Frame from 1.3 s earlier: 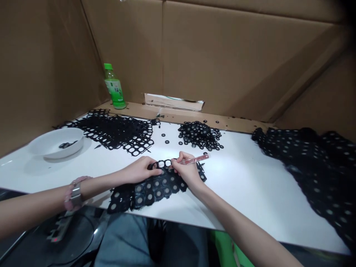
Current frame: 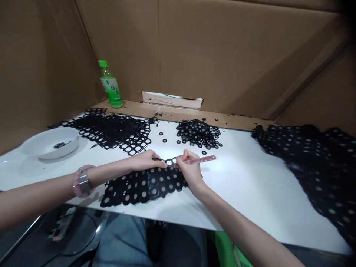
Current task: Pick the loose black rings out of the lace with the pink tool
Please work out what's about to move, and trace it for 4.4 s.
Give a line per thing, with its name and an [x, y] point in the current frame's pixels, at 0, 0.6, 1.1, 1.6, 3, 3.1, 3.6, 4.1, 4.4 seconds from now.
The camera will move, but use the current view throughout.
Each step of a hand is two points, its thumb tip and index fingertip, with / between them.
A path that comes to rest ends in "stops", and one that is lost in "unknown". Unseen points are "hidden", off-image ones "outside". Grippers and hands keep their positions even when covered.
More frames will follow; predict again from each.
pink tool: [199, 160] [197, 159] [186, 166] [206, 161] [207, 159] [207, 159] [202, 157] [196, 158] [204, 156]
left hand: [167, 166]/[157, 170] [167, 170]/[156, 171] [164, 170]/[158, 172] [171, 169]/[159, 170] [174, 163]/[164, 167] [175, 163]/[166, 167] [173, 166]/[167, 168] stops
right hand: [178, 158]/[185, 163] [177, 162]/[183, 165] [171, 166]/[177, 170] [183, 151]/[192, 160] [185, 154]/[193, 159] [185, 154]/[194, 159] [182, 158]/[188, 161] [179, 160]/[185, 164] [182, 156]/[189, 160]

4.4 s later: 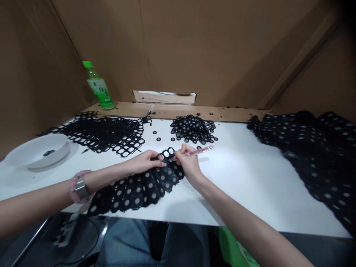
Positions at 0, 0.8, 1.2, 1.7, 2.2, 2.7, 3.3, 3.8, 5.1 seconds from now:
black perforated lace strip: [139, 188] [139, 186] [139, 187] [138, 188] [137, 187] [137, 186] [133, 186] stops
pink tool: [197, 152] [193, 152] [191, 152] [184, 159] [193, 151] [200, 157] [187, 154] [184, 154] [179, 147]
left hand: [167, 164]/[160, 166] [168, 163]/[159, 165] [168, 163]/[159, 165] [167, 162]/[159, 165] [164, 161]/[157, 162] [168, 157]/[166, 159] [165, 154]/[163, 156] [166, 154]/[165, 156] [159, 145]/[157, 145]
right hand: [175, 154]/[182, 157] [175, 153]/[182, 159] [174, 155]/[181, 159] [170, 158]/[177, 163] [174, 151]/[182, 157] [176, 145]/[181, 151] [170, 153]/[174, 157] [169, 153]/[174, 158] [167, 144]/[168, 147]

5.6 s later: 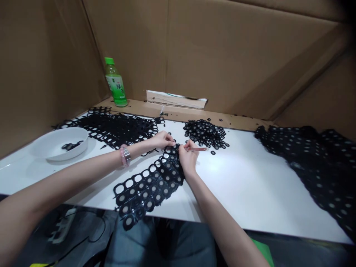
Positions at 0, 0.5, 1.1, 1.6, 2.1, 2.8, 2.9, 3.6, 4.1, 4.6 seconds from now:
black perforated lace strip: [150, 186] [150, 187] [150, 186] [158, 184] [167, 183] [169, 181] [168, 181] [177, 172] [183, 169] [191, 170]
pink tool: [195, 149] [198, 150] [201, 151] [223, 153] [228, 158] [229, 155] [226, 156] [231, 150] [242, 152] [248, 154]
left hand: [176, 146]/[174, 147] [176, 146]/[173, 147] [177, 145]/[174, 147] [193, 138]/[190, 143] [208, 143]/[207, 145] [209, 144]/[208, 146] [206, 137]/[203, 143] [212, 120]/[212, 128] [214, 139]/[208, 138] [223, 144]/[213, 148]
right hand: [183, 147]/[186, 150] [184, 147]/[187, 150] [183, 143]/[187, 149] [201, 145]/[214, 145] [207, 145]/[221, 149] [211, 147]/[222, 148] [209, 147]/[222, 148] [220, 146]/[228, 148] [220, 144]/[230, 147] [223, 143]/[233, 148]

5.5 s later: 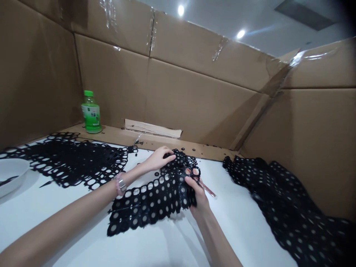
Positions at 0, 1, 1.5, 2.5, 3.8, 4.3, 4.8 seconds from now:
black perforated lace strip: [156, 201] [168, 193] [169, 191] [174, 190] [179, 191] [184, 189] [184, 189]
pink tool: [205, 187] [210, 190] [208, 187] [208, 190] [208, 191] [207, 191] [212, 188]
left hand: [176, 157]/[176, 157] [184, 167]/[178, 176] [173, 162]/[174, 157] [187, 170]/[183, 174] [187, 182]/[180, 178] [189, 175]/[184, 179] [166, 159]/[164, 163]

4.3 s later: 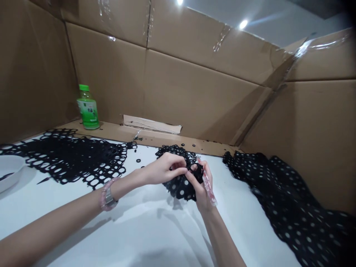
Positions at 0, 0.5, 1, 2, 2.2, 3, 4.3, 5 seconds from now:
black perforated lace strip: [184, 185] [184, 185] [184, 185] [191, 183] [190, 185] [186, 183] [186, 187] [189, 182]
pink tool: [207, 186] [212, 183] [210, 183] [217, 182] [214, 182] [212, 182] [218, 185] [217, 188]
left hand: [188, 171]/[184, 175] [166, 155]/[163, 159] [189, 170]/[183, 175] [176, 152]/[175, 159] [167, 158]/[166, 161] [186, 170]/[185, 168] [186, 172]/[187, 173] [188, 168]/[184, 155]
right hand: [188, 171]/[196, 170] [192, 172]/[195, 167] [190, 171]/[194, 167] [193, 169]/[196, 169] [192, 171]/[194, 168] [190, 169]/[196, 170] [195, 174]/[198, 167] [193, 171]/[198, 168]

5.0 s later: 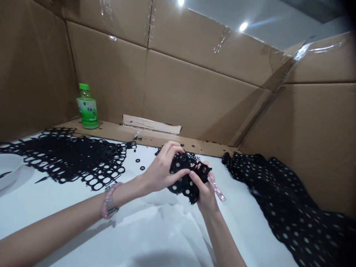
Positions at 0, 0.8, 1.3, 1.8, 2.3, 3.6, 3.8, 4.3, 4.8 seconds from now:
black perforated lace strip: [188, 182] [188, 184] [186, 186] [177, 186] [174, 185] [185, 186] [191, 184] [184, 186] [182, 186]
pink tool: [216, 188] [212, 188] [222, 189] [217, 191] [208, 187] [212, 186] [226, 191] [220, 180] [216, 187]
left hand: [188, 168]/[184, 155] [185, 168]/[176, 181] [187, 170]/[179, 172] [184, 179]/[173, 181] [183, 174]/[170, 176] [185, 161]/[179, 172] [171, 139]/[171, 146] [181, 160]/[181, 157] [185, 170]/[181, 173]
right hand: [193, 171]/[197, 168] [188, 172]/[195, 170] [196, 172]/[199, 171] [190, 177]/[204, 175] [186, 175]/[200, 174] [190, 174]/[198, 175] [204, 175]/[206, 172] [200, 176]/[200, 166] [191, 178]/[201, 175]

